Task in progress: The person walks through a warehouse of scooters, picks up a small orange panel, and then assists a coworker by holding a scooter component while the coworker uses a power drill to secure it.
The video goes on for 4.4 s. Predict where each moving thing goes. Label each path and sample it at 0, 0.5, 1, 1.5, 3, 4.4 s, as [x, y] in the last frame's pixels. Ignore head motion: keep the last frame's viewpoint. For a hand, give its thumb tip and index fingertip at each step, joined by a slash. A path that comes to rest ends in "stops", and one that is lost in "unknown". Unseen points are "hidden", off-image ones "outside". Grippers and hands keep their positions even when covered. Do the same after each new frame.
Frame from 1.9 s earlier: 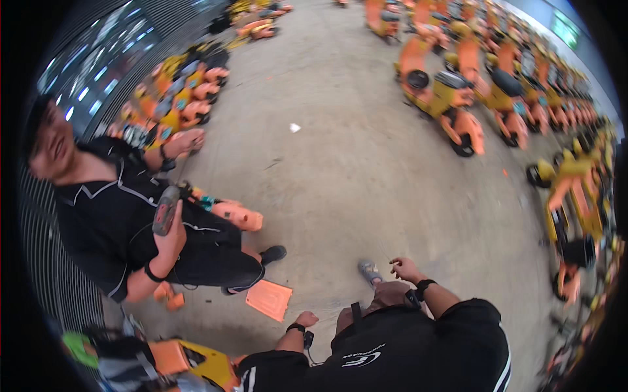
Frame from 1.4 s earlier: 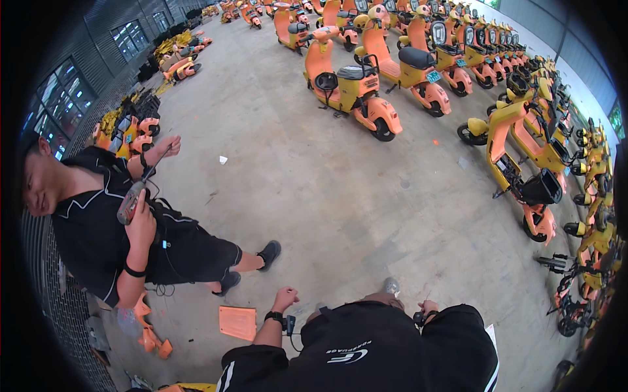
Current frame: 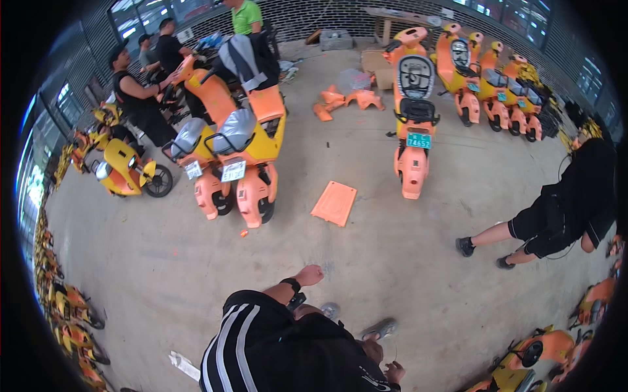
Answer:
thin wire-like tie: [395, 357] [451, 349] [490, 338] hidden hidden [603, 218]
left hand: [321, 278]/[318, 277] [427, 255]/[422, 252] [480, 228]/[476, 226] [518, 211]/[515, 209] [567, 193]/[566, 193] [597, 194]/[597, 196]
right hand: [394, 364]/[399, 359] [426, 374]/[423, 376] [489, 343]/[482, 347] [510, 318]/[507, 319] [583, 246]/[581, 247] [603, 219]/[602, 219]

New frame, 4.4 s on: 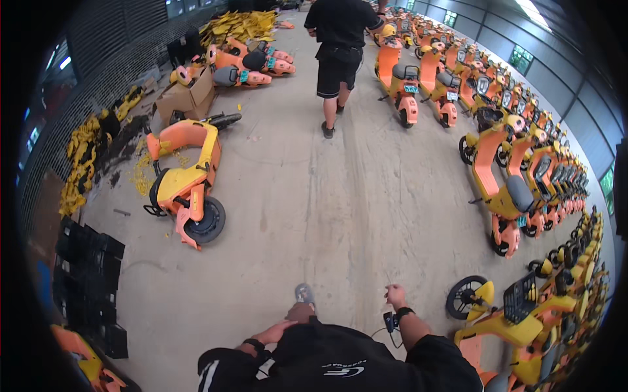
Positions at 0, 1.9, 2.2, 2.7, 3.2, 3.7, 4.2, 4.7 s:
thin wire-like tie: [388, 279] hidden [337, 41] hidden hidden hidden hidden hidden
left hand: [294, 330]/[300, 324] [293, 92]/[293, 94] [297, 84]/[298, 86] [295, 70]/[293, 72] [304, 55]/[304, 57] [305, 50]/[304, 51] [303, 45]/[302, 46] [308, 38]/[308, 38]
right hand: [390, 287]/[387, 288] outside [339, 41]/[340, 44] [344, 66]/[343, 68] [336, 43]/[336, 45] [341, 48]/[342, 50] [338, 45]/[339, 47] [333, 32]/[334, 33]

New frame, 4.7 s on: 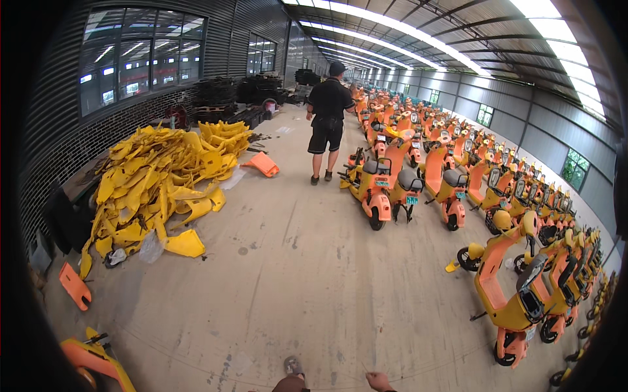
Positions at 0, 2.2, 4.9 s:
left hand: [264, 390]/outside [284, 170]/[284, 173] [300, 125]/[300, 125]
right hand: [369, 375]/[370, 375] [328, 170]/[329, 171] unknown

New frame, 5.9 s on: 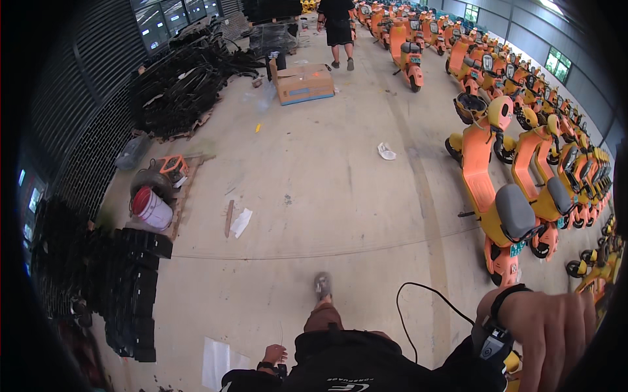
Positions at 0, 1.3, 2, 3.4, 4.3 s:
left hand: [286, 350]/[287, 350] [308, 169]/[308, 172] [313, 106]/[313, 108] [334, 62]/[334, 64] [324, 52]/[326, 52]

